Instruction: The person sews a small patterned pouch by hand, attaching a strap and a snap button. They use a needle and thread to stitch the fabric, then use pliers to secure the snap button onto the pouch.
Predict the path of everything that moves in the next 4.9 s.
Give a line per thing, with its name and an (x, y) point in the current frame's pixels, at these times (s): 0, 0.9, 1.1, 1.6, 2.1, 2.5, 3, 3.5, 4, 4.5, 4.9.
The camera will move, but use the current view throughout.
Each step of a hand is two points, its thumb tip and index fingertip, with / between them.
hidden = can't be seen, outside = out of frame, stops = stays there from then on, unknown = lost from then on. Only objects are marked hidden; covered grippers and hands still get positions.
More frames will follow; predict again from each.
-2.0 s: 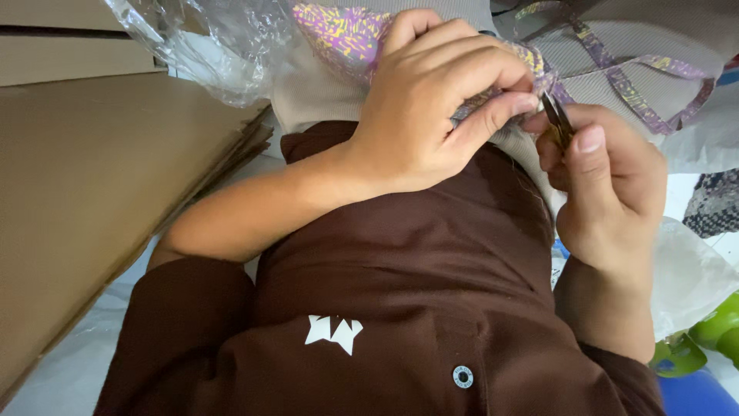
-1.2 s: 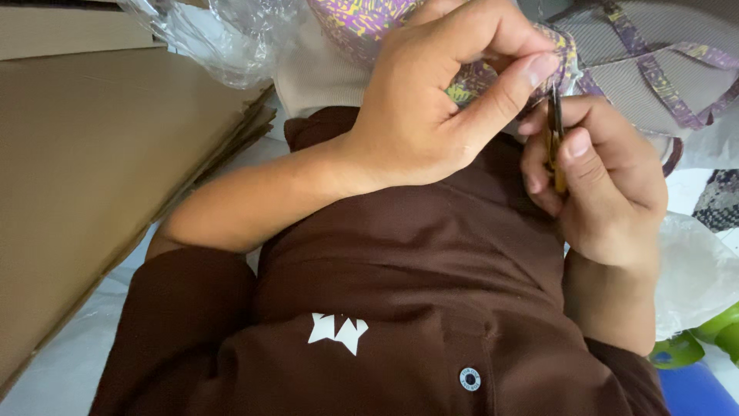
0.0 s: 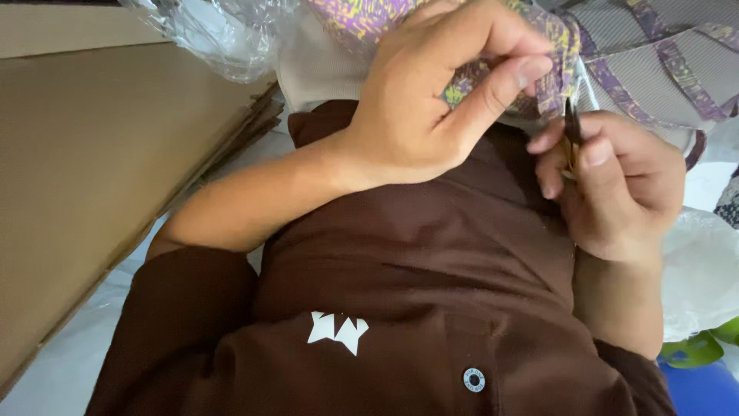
yellow thread snips: (573, 136) (563, 115) (565, 114) (564, 122) (558, 122) (561, 115) (561, 120) (568, 123) (562, 133) stops
left hand: (535, 57)/(531, 50) (551, 69)/(543, 67) (550, 66)/(541, 64) (547, 63)/(544, 50) (547, 70)/(540, 66) (547, 69)/(540, 63) (553, 73)/(546, 62) (535, 49)/(530, 42) (546, 73)/(540, 58) (547, 78)/(547, 66) (549, 81)/(552, 69)
right hand: (601, 137)/(550, 137) (587, 124)/(546, 135) (586, 125)/(547, 144) (590, 127)/(548, 129) (577, 126)/(540, 139) (581, 124)/(547, 140) (587, 125)/(542, 144) (589, 133)/(544, 149) (590, 140)/(540, 144) (597, 131)/(544, 143) (594, 128)/(546, 134)

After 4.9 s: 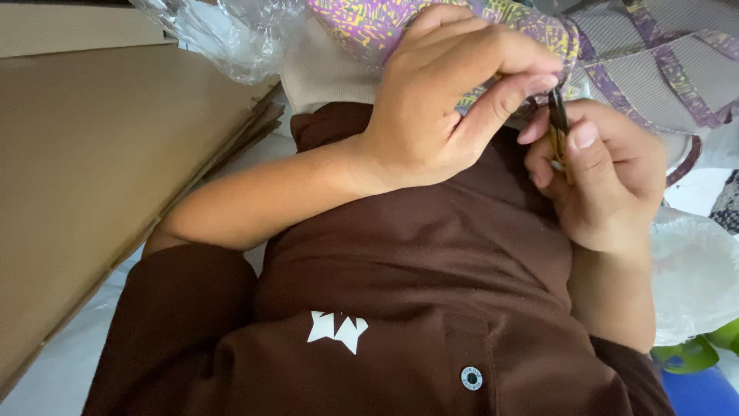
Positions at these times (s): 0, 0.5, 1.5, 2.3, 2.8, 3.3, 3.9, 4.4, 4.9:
purple and yellow patterned pouch with strap: (390, 23) (396, 24) (398, 29) (416, 7) (430, 29) (441, 23) (436, 19) stops
yellow thread snips: (558, 129) (552, 111) (560, 131) (565, 122) hidden hidden hidden hidden hidden
left hand: (541, 81)/(543, 69) (538, 79)/(540, 67) (545, 93)/(534, 79) (531, 65)/(529, 50) (549, 88)/(536, 81) (546, 98)/(534, 89) (549, 95)/(536, 86) stops
right hand: (586, 127)/(540, 134) (571, 124)/(539, 146) (583, 124)/(540, 144) (597, 141)/(567, 165) unknown

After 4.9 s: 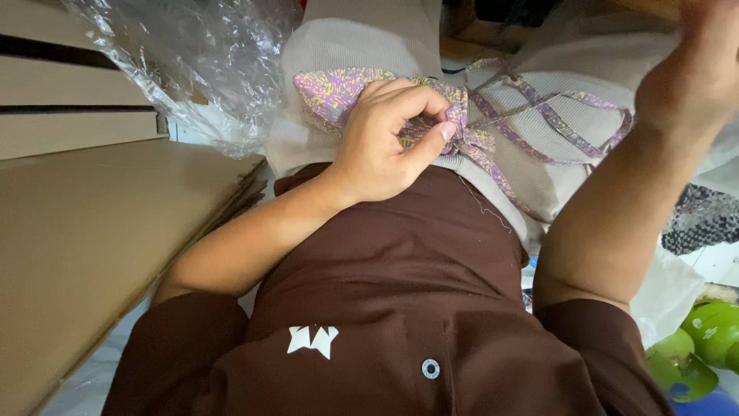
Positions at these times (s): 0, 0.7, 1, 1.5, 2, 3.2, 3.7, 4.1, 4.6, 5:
purple and yellow patterned pouch with strap: (360, 88) (363, 87) (362, 88) (358, 87) (357, 87) (361, 88) (360, 89) (368, 86) (339, 85) (330, 85)
left hand: (448, 128)/(437, 123) (451, 127)/(443, 122) (451, 127)/(443, 122) (449, 127)/(441, 122) (452, 125)/(444, 115) (456, 130)/(449, 123) (459, 123)/(451, 115) (455, 138)/(453, 99) (443, 117)/(442, 91) (450, 123)/(434, 73)
right hand: outside/(684, 3) (495, 101)/(524, 114) (530, 143)/(540, 140) (500, 116)/(526, 140) (468, 125)/(475, 125) (469, 120)/(480, 118) (470, 116)/(478, 121) (509, 99)/(512, 104) (491, 108)/(489, 107) (471, 94)/(474, 96)

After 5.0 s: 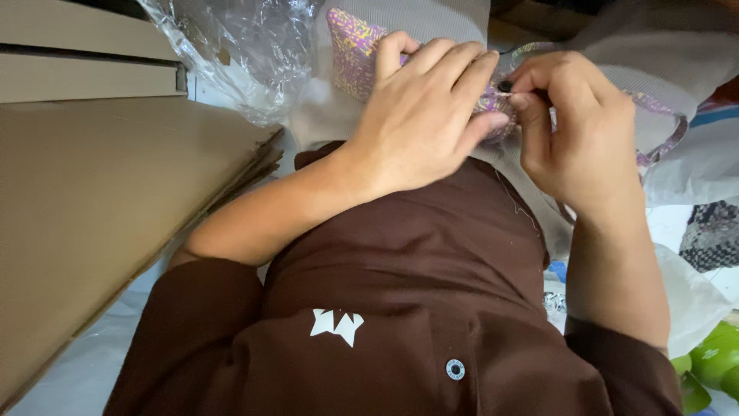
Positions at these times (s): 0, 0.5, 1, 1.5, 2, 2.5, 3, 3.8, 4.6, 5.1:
purple and yellow patterned pouch with strap: (374, 65) (380, 54) (384, 58) (387, 63) (389, 64) (423, 73) (458, 103) (510, 80) (444, 25) (426, 56)
left hand: (497, 119)/(488, 63) (489, 112)/(496, 79) (492, 117)/(492, 107) (485, 131)/(482, 125) (479, 146)/(475, 135) (485, 143)/(496, 120) (494, 146)/(488, 100) (478, 140)/(571, 9) (477, 79)/outside (413, 46)/outside
right hand: (525, 90)/(530, 93) (534, 88)/(537, 92) (532, 88)/(534, 99) (514, 109)/(546, 72) (491, 107)/(522, 70) (492, 115)/(497, 67) (528, 138)/(563, 121) (699, 162)/outside (545, 66)/(552, 13) (546, 140)/outside

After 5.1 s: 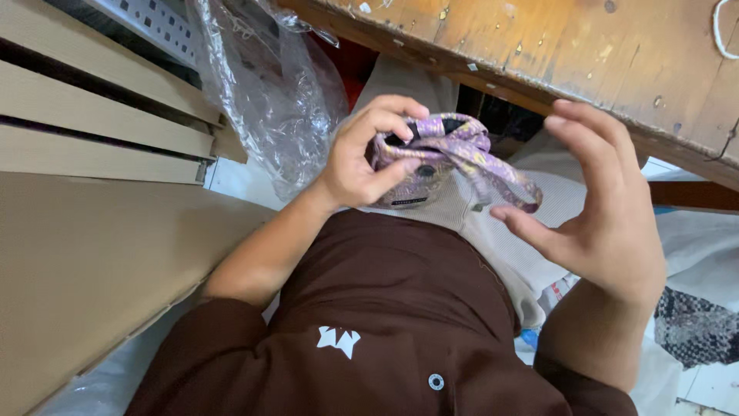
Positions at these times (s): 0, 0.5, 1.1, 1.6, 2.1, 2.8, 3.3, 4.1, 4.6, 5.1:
purple and yellow patterned pouch with strap: (421, 168) (424, 170) (422, 169) (425, 168) (444, 169) (449, 169) (449, 172) (455, 190) (450, 201) (469, 205)
left hand: (413, 162)/(403, 136) (417, 151)/(420, 121) (430, 165)/(431, 106) (432, 143)/(428, 132) (454, 186)/(453, 161) (452, 193)/(452, 167) (457, 186)/(454, 156) (452, 215)/(453, 181) (449, 206)/(440, 192) (466, 217)/(460, 205)
right hand: (489, 212)/(540, 123) (522, 89)/(520, 77) (449, 164)/(457, 124) (479, 175)/(489, 130) (469, 217)/(451, 181) (454, 217)/(456, 185) (446, 213)/(455, 179) (457, 215)/(466, 204) (460, 216)/(465, 194) (471, 237)/(472, 223)

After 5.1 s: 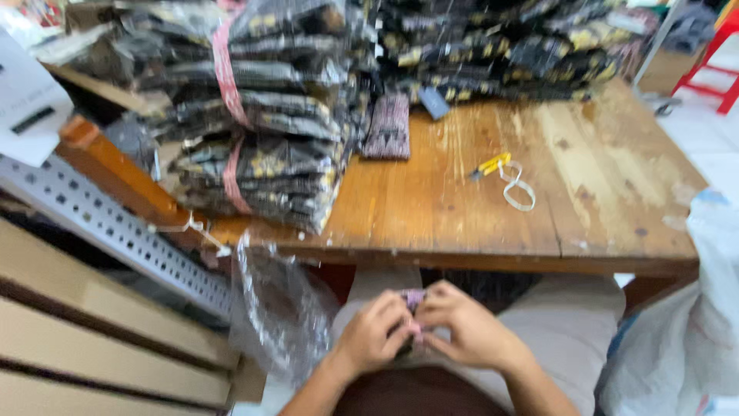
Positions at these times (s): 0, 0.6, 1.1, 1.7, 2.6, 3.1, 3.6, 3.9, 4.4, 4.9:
purple and yellow patterned pouch with strap: (411, 319) (427, 302) (435, 302) (433, 294) (438, 289) (437, 296) (439, 293) (449, 283) (450, 334) (441, 313)
left hand: (414, 330)/(408, 323) (431, 295)/(426, 285) (433, 301)/(428, 284) (441, 290)/(424, 277) (438, 283)/(420, 255) (430, 278)/(418, 261) (432, 281)/(421, 262) (441, 293)/(425, 264) (439, 330)/(434, 309) (429, 324)/(421, 290)
right hand: (420, 341)/(416, 329) (453, 286)/(433, 276) (442, 264)/(438, 259) (443, 272)/(432, 256) (446, 269)/(446, 261) (440, 282)/(439, 275) (442, 286)/(445, 274) (447, 283)/(447, 274) (450, 322)/(449, 316) (447, 322)/(446, 311)

